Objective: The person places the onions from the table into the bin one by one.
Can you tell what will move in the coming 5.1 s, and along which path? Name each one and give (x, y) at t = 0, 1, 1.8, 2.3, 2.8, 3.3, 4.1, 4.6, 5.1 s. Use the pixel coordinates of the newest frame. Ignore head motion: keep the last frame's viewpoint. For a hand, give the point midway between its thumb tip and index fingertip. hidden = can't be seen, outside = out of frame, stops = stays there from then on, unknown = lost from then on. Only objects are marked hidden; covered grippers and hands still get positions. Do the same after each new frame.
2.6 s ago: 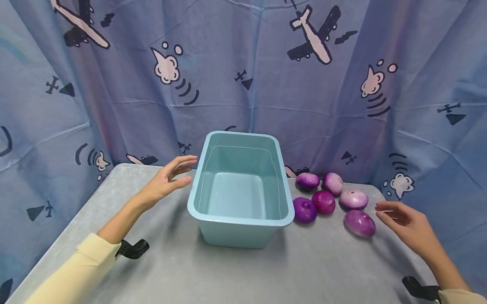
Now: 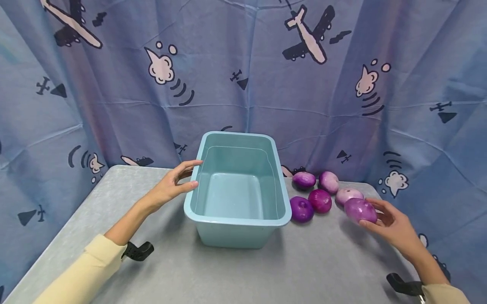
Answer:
purple and white onion: (360, 211) (325, 187) (306, 170) (287, 168) (263, 193) (233, 219) stops
right hand: (370, 208) (335, 185) (317, 167) (297, 165) (289, 169) (308, 178) (342, 193) (362, 199) (370, 197)

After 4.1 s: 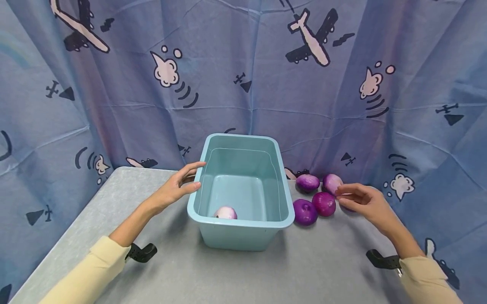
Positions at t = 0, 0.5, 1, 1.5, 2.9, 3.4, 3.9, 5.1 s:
pale pink and purple onion: (355, 201) (355, 201) (355, 201) (355, 201) (354, 194) (345, 188) (332, 182) (303, 167)
right hand: (347, 195) (366, 202) (374, 200) (369, 197) (364, 191) (354, 186) (341, 180) (312, 164)

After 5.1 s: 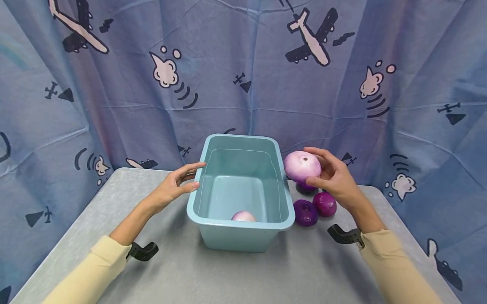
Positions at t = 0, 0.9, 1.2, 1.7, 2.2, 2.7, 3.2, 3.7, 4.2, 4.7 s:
pale pink and purple onion: (303, 167) (260, 219) stops
right hand: (312, 165) (295, 172) (304, 176) (327, 185) (346, 192) (356, 198) (354, 204) (346, 202) (339, 202) (332, 201)

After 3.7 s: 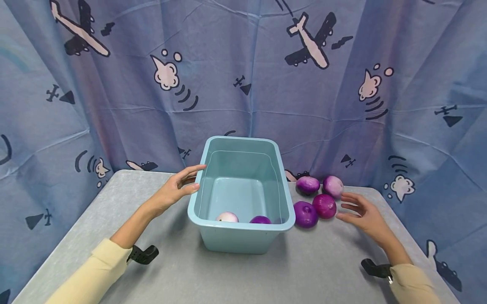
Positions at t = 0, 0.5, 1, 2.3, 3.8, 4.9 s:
magenta onion: (324, 206) (324, 206) (324, 206) (336, 201) (314, 178) (254, 203)
right hand: (346, 203) (339, 204) (332, 202) (344, 198) (324, 175) (292, 167)

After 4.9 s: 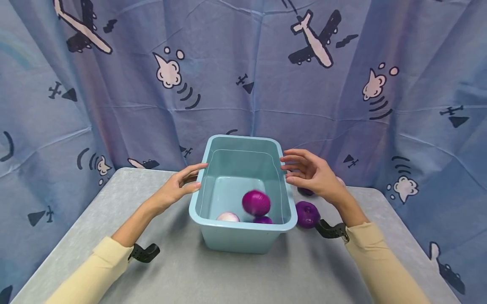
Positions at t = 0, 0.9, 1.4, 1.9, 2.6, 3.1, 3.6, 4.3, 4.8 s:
magenta onion: (256, 203) (227, 185) stops
dark purple onion: (307, 215) (307, 215) (307, 215) (307, 215) (307, 215) (309, 213) (317, 207) (324, 198) (325, 188)
right hand: (294, 167) (322, 190) (328, 204) (323, 210) (313, 211) (316, 210) (325, 203) (335, 194) (335, 185)

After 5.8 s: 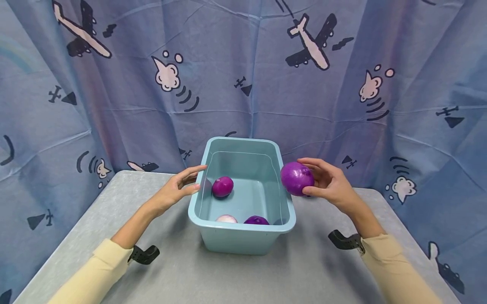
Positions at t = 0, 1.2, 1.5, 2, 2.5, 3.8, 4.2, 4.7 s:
dark purple onion: (298, 178) (223, 203) stops
right hand: (308, 175) (298, 175) (310, 180) (333, 190) (347, 194) (348, 186) (345, 185) (344, 185)

